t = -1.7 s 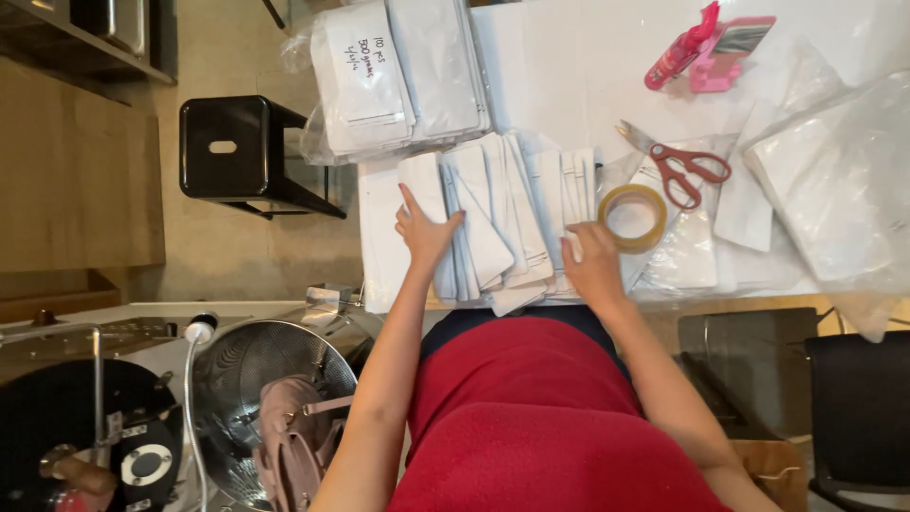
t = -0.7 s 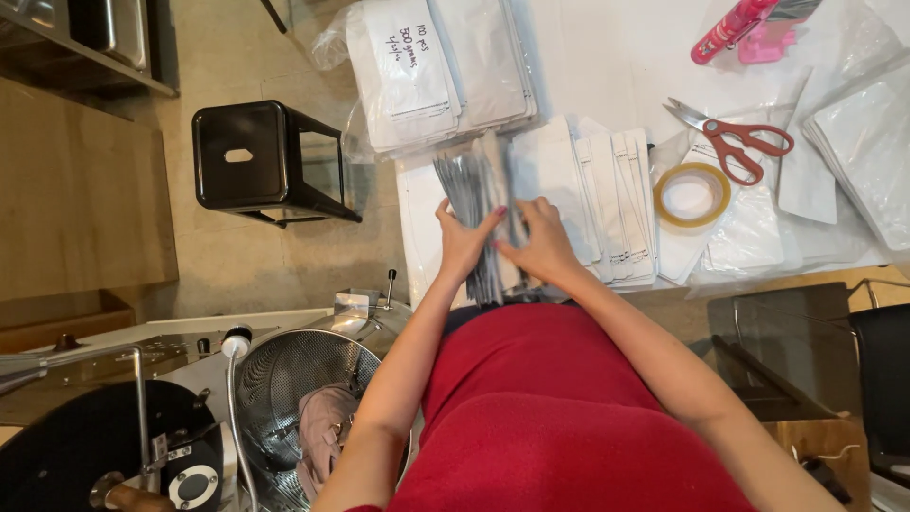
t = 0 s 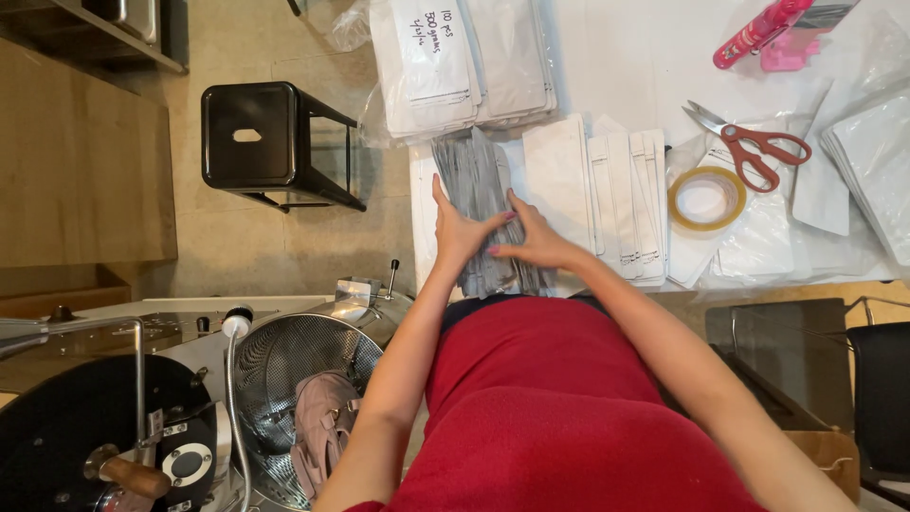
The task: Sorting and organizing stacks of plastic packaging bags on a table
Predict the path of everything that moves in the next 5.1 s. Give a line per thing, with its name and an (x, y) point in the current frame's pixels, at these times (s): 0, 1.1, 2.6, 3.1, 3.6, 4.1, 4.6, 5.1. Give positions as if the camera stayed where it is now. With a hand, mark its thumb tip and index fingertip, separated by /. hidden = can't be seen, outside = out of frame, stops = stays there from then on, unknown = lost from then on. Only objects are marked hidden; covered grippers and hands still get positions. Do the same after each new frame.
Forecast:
large stack of white and silver packaging bags: (481, 206) (489, 208) (490, 206) (494, 208) (497, 209) stops
small bundle of white and silver packaging bags: (619, 203) (619, 203) (581, 199) (549, 202) hidden hidden hidden hidden
left hand: (510, 212)/(433, 173) (521, 210)/(443, 169) (519, 209)/(445, 171) (525, 217)/(451, 172) (527, 218)/(444, 176) (536, 221)/(458, 166) (535, 220)/(458, 167) (547, 225)/(471, 172)
right hand: (485, 253)/(507, 190) (553, 221)/(538, 184) (568, 217)/(634, 175) (542, 243)/(565, 204) (517, 238)/(543, 178) (536, 224)/(540, 189) (568, 216)/(572, 178) (544, 228)/(551, 200)

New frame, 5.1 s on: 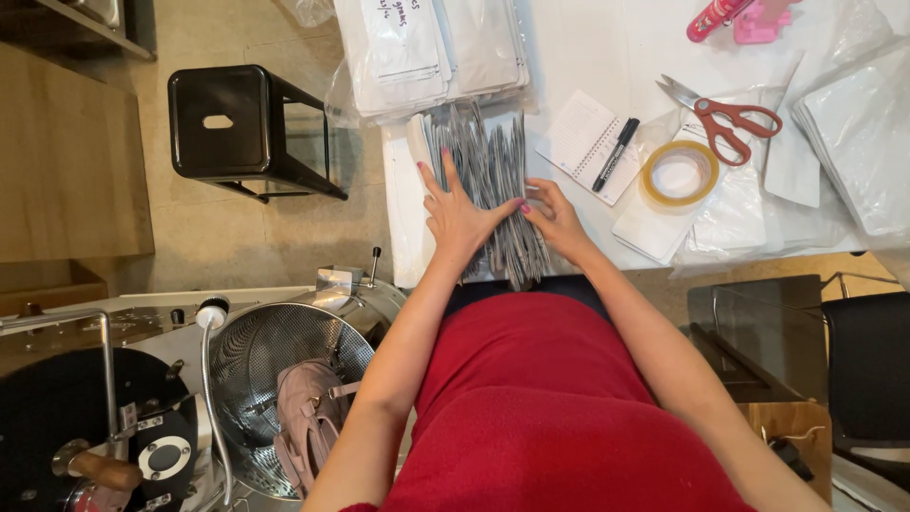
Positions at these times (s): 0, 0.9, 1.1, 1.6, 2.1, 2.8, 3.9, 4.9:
right hand: (520, 207)/(527, 178) (509, 211)/(518, 190) (511, 208)/(522, 187) (561, 205)/(559, 155) (514, 212)/(521, 192) (555, 194)/(548, 149) (533, 197)/(527, 194) (523, 204)/(518, 195)

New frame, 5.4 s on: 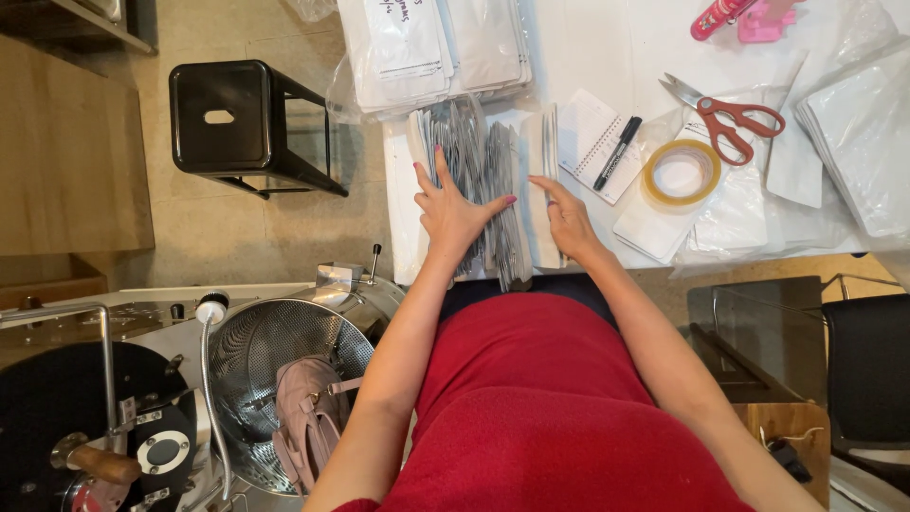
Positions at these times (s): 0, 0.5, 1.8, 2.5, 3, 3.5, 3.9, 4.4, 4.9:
right hand: (553, 203)/(527, 175) (515, 207)/(519, 196) (540, 205)/(513, 195) (538, 199)/(523, 191) (508, 213)/(509, 201) (533, 203)/(522, 201) (542, 207)/(523, 203) (519, 212)/(515, 208) (533, 203)/(525, 208)

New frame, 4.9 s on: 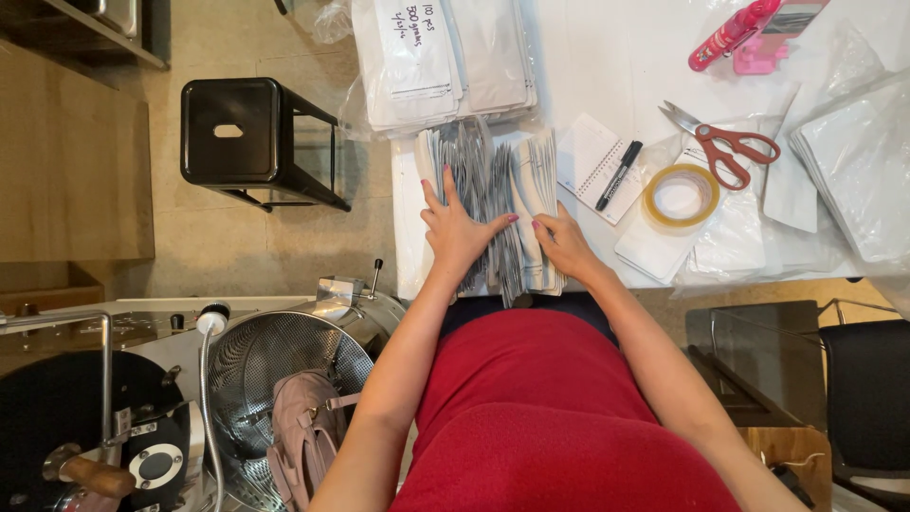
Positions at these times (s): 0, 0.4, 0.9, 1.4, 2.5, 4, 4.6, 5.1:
small bundle of white and silver packaging bags: (537, 203) (538, 204) (538, 205) (537, 204) (588, 37) (545, 61) stops
roll of yellowish clear tape: (681, 196) (681, 196) (681, 196) (681, 196) (681, 196) (655, 106) (592, 69) (592, 69)
right hand: (536, 222)/(528, 226) (542, 222)/(529, 210) (518, 234)/(519, 223) (537, 222)/(531, 192) (598, 61)/(597, 45) (680, 106)/(684, 81) (558, 158)/(581, 147) (519, 213)/(505, 205)

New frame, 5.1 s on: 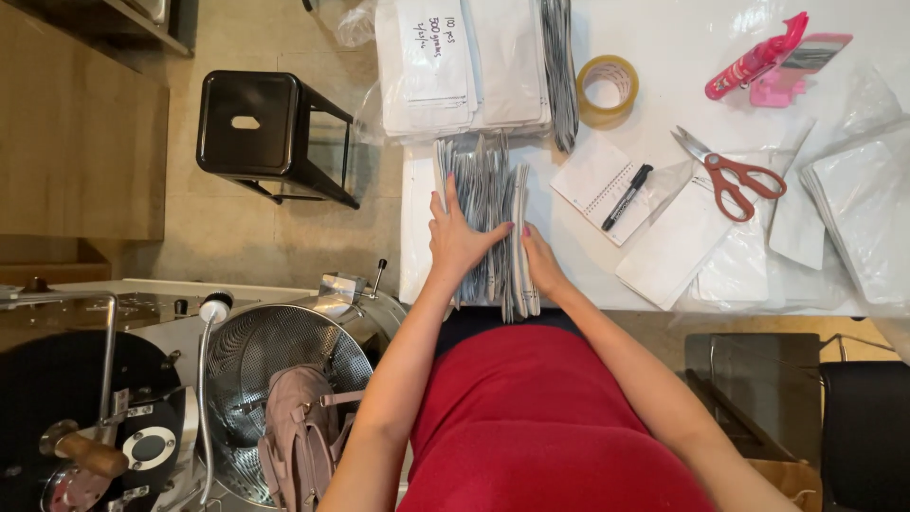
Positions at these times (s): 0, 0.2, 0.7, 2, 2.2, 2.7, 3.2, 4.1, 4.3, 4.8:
right hand: (523, 226)/(510, 217) (505, 233)/(507, 220) (508, 246)/(510, 225) (510, 245)/(510, 241) (517, 242)/(511, 244) (529, 239)/(514, 220) (509, 246)/(513, 226) (516, 241)/(513, 237) (531, 240)/(537, 194) (504, 242)/(507, 231)

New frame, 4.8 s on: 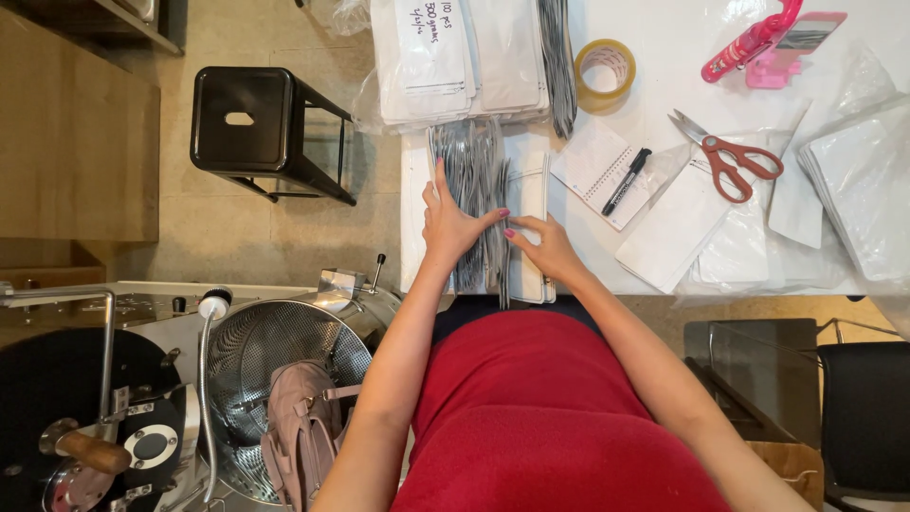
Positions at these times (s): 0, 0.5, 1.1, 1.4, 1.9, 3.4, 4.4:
small bundle of white packaging bags: (530, 228) (530, 226) (530, 224) (529, 224) (528, 225) (528, 195) (528, 195)
right hand: (504, 230)/(506, 220) (523, 225)/(513, 225) (504, 232)/(503, 220) (513, 229)/(508, 222) (532, 228)/(522, 187) (501, 179)/(498, 185) (520, 186)/(519, 167)

